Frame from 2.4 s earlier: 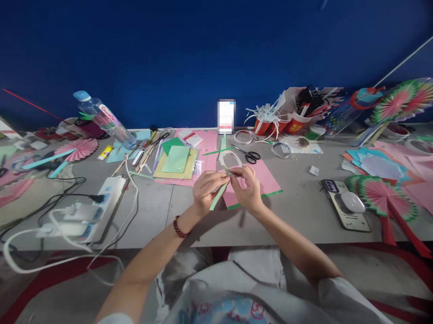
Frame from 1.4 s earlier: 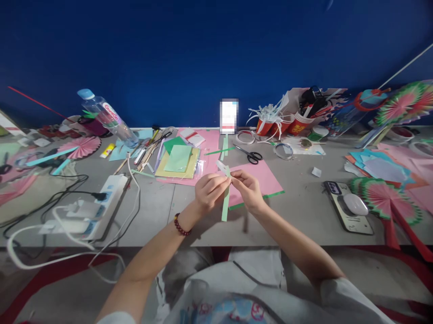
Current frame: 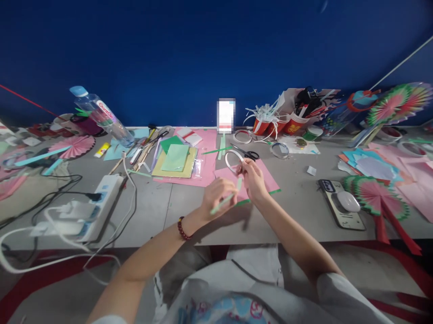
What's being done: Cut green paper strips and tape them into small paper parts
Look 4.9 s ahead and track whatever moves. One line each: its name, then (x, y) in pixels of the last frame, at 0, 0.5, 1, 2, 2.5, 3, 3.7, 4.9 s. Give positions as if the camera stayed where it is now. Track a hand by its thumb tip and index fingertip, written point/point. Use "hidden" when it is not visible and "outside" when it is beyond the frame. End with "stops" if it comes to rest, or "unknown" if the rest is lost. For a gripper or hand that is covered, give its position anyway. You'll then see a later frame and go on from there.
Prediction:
light green paper strip: (227, 199) (213, 171) (211, 173) (207, 170) (209, 175) (195, 165) (206, 161) (205, 161)
white tape roll: (235, 162) (231, 172) (232, 169) (231, 165) (234, 164) (232, 171) (231, 185) (230, 185)
left hand: (238, 195)/(240, 196) (224, 172)/(223, 179) (226, 172)/(225, 175) (223, 176)/(226, 181) (226, 179)/(230, 184) (214, 167)/(220, 173) (221, 168)/(219, 173) (217, 165)/(219, 173)
right hand: (244, 161)/(243, 164) (238, 163)/(229, 174) (227, 172)/(231, 177) (228, 176)/(231, 155) (232, 173)/(233, 154) (232, 170)/(233, 171) (225, 173)/(231, 178) (225, 175)/(228, 179)

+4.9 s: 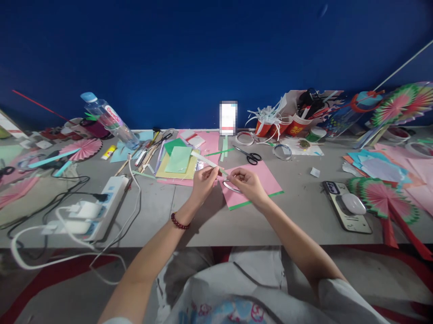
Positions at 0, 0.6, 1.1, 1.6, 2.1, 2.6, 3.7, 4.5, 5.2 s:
left hand: (220, 167)/(222, 174) (222, 168)/(224, 176) (222, 169)/(225, 175) (222, 169)/(225, 176) (222, 170)/(225, 176) (222, 170)/(225, 176) (220, 169)/(223, 176) (224, 172)/(224, 182) (223, 171)/(225, 181)

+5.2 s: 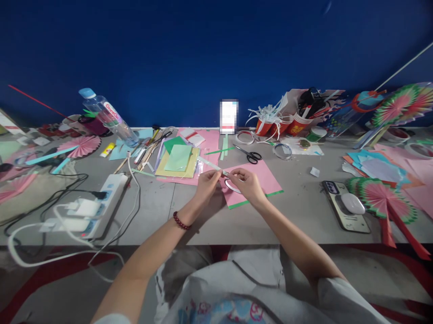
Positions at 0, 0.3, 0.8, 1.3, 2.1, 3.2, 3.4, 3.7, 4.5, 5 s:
white tape roll: (233, 184) (233, 185) (234, 185) (234, 184) (233, 183) (234, 183) (234, 183) (234, 183) (233, 178) (238, 161)
right hand: (228, 175)/(230, 179) (227, 175)/(230, 179) (227, 175)/(231, 180) (227, 175)/(230, 179) (229, 175)/(230, 177) (231, 176)/(233, 179) (232, 177)/(234, 179) (231, 177)/(230, 177) (233, 175)/(230, 175) (233, 172)/(228, 167)

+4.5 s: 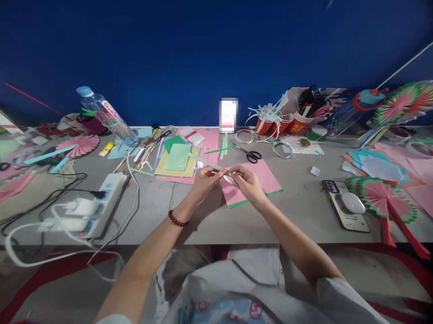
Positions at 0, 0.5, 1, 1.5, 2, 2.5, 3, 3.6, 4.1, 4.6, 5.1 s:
light green paper strip: (212, 168) (213, 169) (206, 187) (222, 198) (239, 199) (224, 203) (221, 197) (233, 191) (224, 187) (217, 191) (218, 189)
white tape roll: (232, 177) (238, 160) (236, 158) (240, 153) (242, 154) (240, 155) (232, 158) (230, 158) (235, 159) (223, 165) (232, 165)
left hand: (228, 171)/(226, 173) (226, 172)/(227, 170) (227, 174)/(227, 173) (229, 185)/(232, 182) (230, 185)/(236, 181) (220, 169)/(228, 178) (223, 169)/(222, 165) (226, 171)/(224, 166) (228, 176)/(225, 181) (229, 173)/(228, 177) (226, 172)/(227, 177)
right hand: (232, 175)/(229, 175) (232, 172)/(228, 166) (233, 173)/(229, 173) (236, 171)/(236, 170) (235, 169)/(238, 170) (234, 173)/(235, 174) (231, 175)/(230, 174) (232, 175)/(232, 175) (232, 174)/(231, 174) (233, 177)/(226, 172) (254, 157)/(254, 155)

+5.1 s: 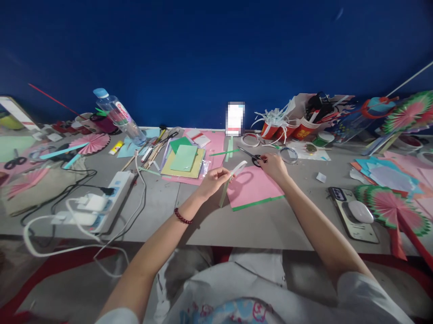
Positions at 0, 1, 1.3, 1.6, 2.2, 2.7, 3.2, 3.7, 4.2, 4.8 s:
light green paper strip: (224, 191) (219, 181) (219, 179) (220, 180) stops
white tape roll: (239, 167) (235, 157) (235, 157) (237, 159) (241, 158) stops
black-handled scissors: (256, 158) (249, 190) (246, 189) (247, 188) (246, 185) (246, 185) (245, 185) (245, 185) (245, 185) (260, 171)
left hand: (233, 175)/(233, 179) (224, 164)/(223, 172) (223, 164)/(222, 171) (225, 166)/(224, 172) stops
right hand: (260, 160)/(259, 159) (259, 198)/(250, 197) (252, 197)/(247, 198) (252, 193)/(247, 196) (249, 194)/(246, 194) (250, 194)/(248, 195) (248, 194)/(247, 194) (249, 194)/(247, 194) (245, 194)/(249, 194) (257, 176)/(257, 178)

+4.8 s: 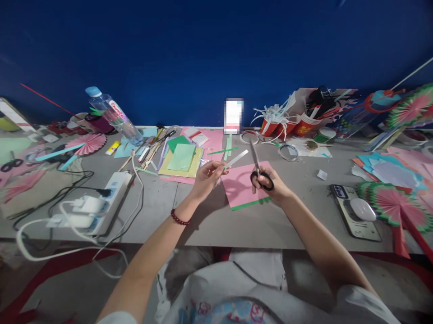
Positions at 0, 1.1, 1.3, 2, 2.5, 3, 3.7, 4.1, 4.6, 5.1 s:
light green paper strip: (220, 179) (215, 183) (218, 178) (216, 184) (213, 172) (218, 196) (229, 176) stops
white tape roll: (238, 157) (255, 141) (245, 142) (228, 146) stops
black-handled scissors: (258, 170) (269, 146) (258, 147) (235, 149) stops
left hand: (223, 167)/(223, 171) (222, 164)/(220, 173) (222, 167)/(225, 171) (221, 167)/(221, 163) (212, 159)/(219, 162) (216, 162)/(224, 178) (235, 176)/(233, 181) (234, 174)/(234, 178) stops
right hand: (256, 176)/(256, 177) (258, 151)/(269, 147) unknown

